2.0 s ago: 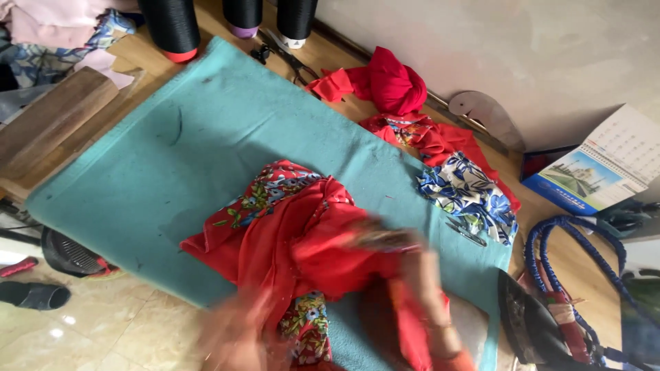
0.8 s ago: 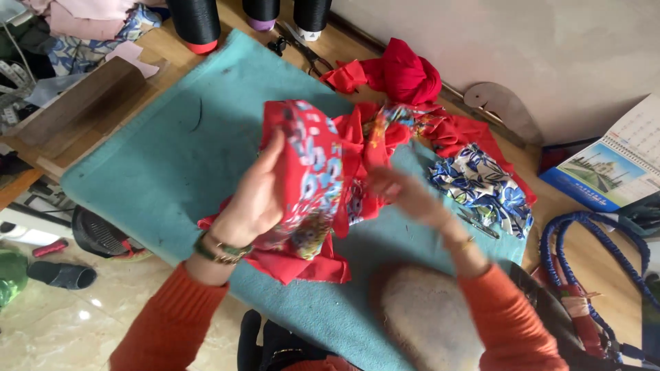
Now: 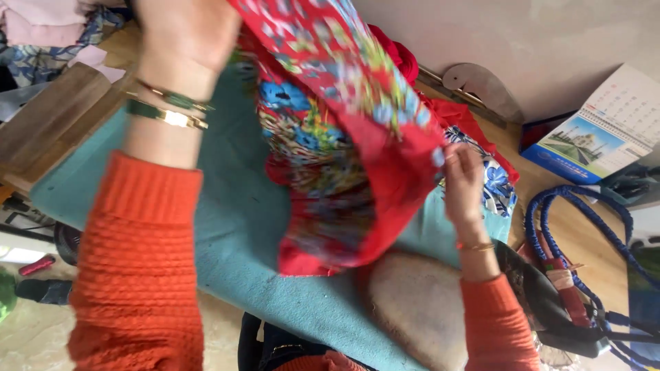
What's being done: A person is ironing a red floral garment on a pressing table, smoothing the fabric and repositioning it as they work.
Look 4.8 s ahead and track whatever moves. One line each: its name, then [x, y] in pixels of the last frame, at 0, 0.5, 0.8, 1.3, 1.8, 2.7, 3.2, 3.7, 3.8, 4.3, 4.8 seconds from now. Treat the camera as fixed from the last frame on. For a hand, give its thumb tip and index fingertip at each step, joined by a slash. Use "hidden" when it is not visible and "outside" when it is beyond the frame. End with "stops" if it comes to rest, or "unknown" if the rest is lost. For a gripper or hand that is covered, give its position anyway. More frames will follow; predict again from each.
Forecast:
red floral garment: [335, 134] [289, 168] [285, 163] [290, 163] [288, 185] [300, 191] [340, 158] [355, 237] [343, 244] [334, 233] [338, 231]
brown tailor's pressing ham: [418, 307] [418, 307] [420, 304] [426, 302] [449, 313] [449, 313] [449, 313] hidden hidden hidden hidden
left hand: [235, 20]/[253, 36] [166, 95]/[116, 96] [337, 211]/[338, 194] [373, 234]/[368, 238] [412, 248]/[422, 236] [418, 233]/[409, 224] [240, 133]/[225, 139] outside outside [426, 328]/[438, 298] [383, 297]/[387, 258]
right hand: [442, 160]/[441, 153] [410, 229]/[411, 212] [428, 256]/[427, 248] [420, 268]/[425, 244] [417, 263]/[419, 257] [477, 219]/[471, 218] [584, 86]/[561, 69] [503, 236]/[491, 218] [504, 271]/[489, 246] [474, 342]/[487, 322] [476, 361]/[475, 350]

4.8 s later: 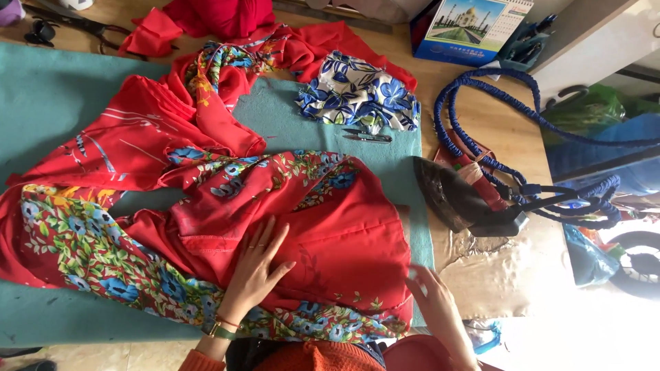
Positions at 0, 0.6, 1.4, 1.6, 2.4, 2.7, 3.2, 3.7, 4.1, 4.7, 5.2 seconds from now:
steam iron with blue hose: [462, 198] [462, 198] [462, 196] [463, 196] [380, 250] [439, 255] [393, 248] [390, 244] [463, 262] [496, 227] [459, 192]
left hand: [295, 264]/[287, 223] [340, 282]/[328, 242] [385, 305]/[389, 271] [384, 309]/[394, 275] [306, 268]/[295, 238] [305, 268]/[294, 238] [295, 274]/[280, 244] [279, 264]/[279, 246] [282, 253]/[276, 248] [281, 254]/[274, 246] [276, 255]/[270, 245]
right hand: [406, 280]/[406, 268] [388, 271]/[398, 243] [470, 179]/[481, 166] [459, 170]/[463, 160] [370, 254]/[367, 220] [438, 259]/[442, 236] [388, 253]/[386, 220] [388, 250]/[384, 218] [469, 258]/[474, 244] [488, 202]/[498, 206] [456, 159]/[464, 159]

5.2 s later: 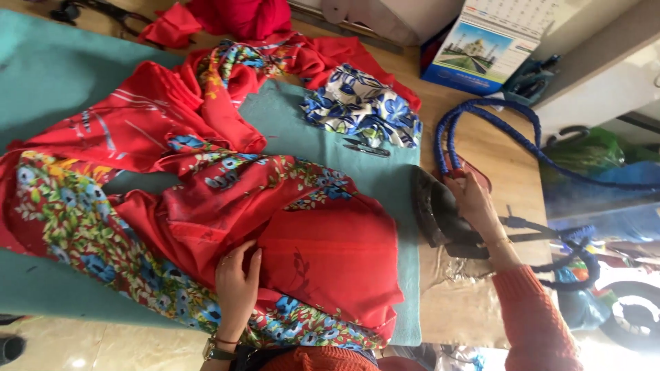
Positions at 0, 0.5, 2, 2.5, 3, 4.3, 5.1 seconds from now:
red floral garment: [217, 211] [207, 221] [159, 242] [170, 228] [207, 214] [195, 221] [195, 221]
steam iron with blue hose: [449, 213] [445, 214] [445, 214] [445, 214] [445, 214] [389, 261] [386, 275]
left hand: [258, 253]/[255, 243] [234, 250]/[216, 247] [38, 322]/[32, 315] [194, 163]/[200, 155] [341, 207]/[347, 186] [269, 269]/[258, 238] [262, 244]/[259, 252]
right hand: [449, 180]/[457, 181] [322, 201]/[323, 188] [244, 291]/[233, 286] [331, 314]/[334, 315] [390, 299]/[396, 284] [414, 253]/[401, 244] [385, 280]/[391, 256]

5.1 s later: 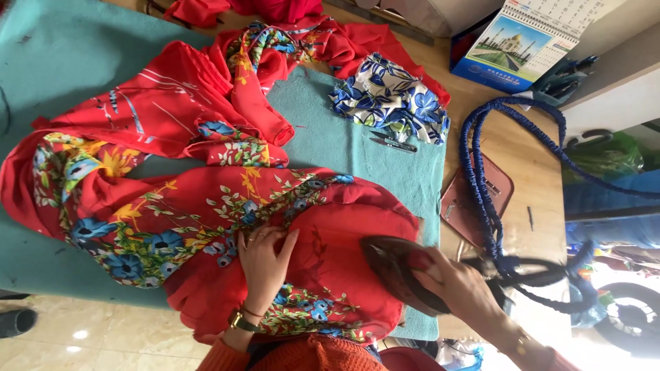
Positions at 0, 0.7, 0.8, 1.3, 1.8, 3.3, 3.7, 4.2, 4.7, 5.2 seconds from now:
red floral garment: [222, 211] [222, 211] [222, 211] [222, 211] [222, 211] [231, 208] [226, 212] [220, 210] [229, 192] [224, 198]
steam iron with blue hose: [418, 273] [351, 242] [360, 246] [449, 282] [496, 287] [494, 208] stops
left hand: [295, 235]/[289, 242] [271, 227]/[287, 235] [271, 225]/[288, 236] [274, 227]/[283, 243] [299, 242]/[288, 226] [221, 254]/[221, 250] [184, 252]/[164, 225] [196, 174]/[190, 171] [264, 118]/[260, 100] [298, 295]/[313, 269]
right hand: [416, 277]/[422, 254] [338, 240]/[347, 214] [352, 244]/[360, 220] [449, 283]/[456, 263] [505, 266]/[506, 260] [414, 207]/[416, 200] [429, 211]/[424, 224] [430, 241]/[415, 245] [446, 255]/[444, 252] [425, 261]/[425, 248]

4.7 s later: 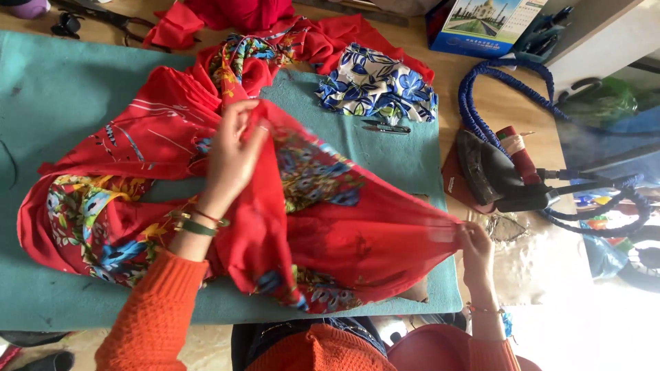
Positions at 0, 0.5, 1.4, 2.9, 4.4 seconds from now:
red floral garment: [242, 201] [237, 208] [253, 212] stops
steam iron with blue hose: [498, 173] [498, 173] [498, 173] [502, 172] [376, 242]
left hand: [265, 124]/[258, 107] [326, 288]/[335, 261] [376, 282]/[369, 243] [331, 272]/[315, 246] [287, 241]/[299, 241]
right hand: [460, 226]/[458, 224] [440, 235]/[439, 224] [406, 206]/[407, 193] [502, 142]/[504, 137] [369, 257]/[375, 230]

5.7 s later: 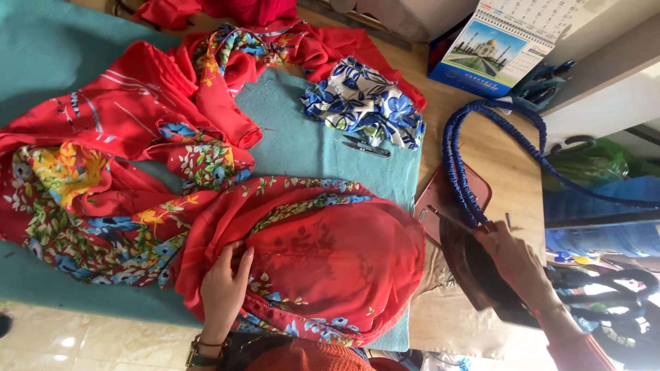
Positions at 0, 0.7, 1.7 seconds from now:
red floral garment: [211, 206] [211, 206] [258, 211]
steam iron with blue hose: [485, 268] [449, 217] hidden
left hand: [251, 253]/[244, 247] [230, 257]/[211, 239] [188, 286]/[190, 275]
right hand: [478, 234]/[487, 236] [452, 185]/[461, 179] [447, 213]/[454, 197]

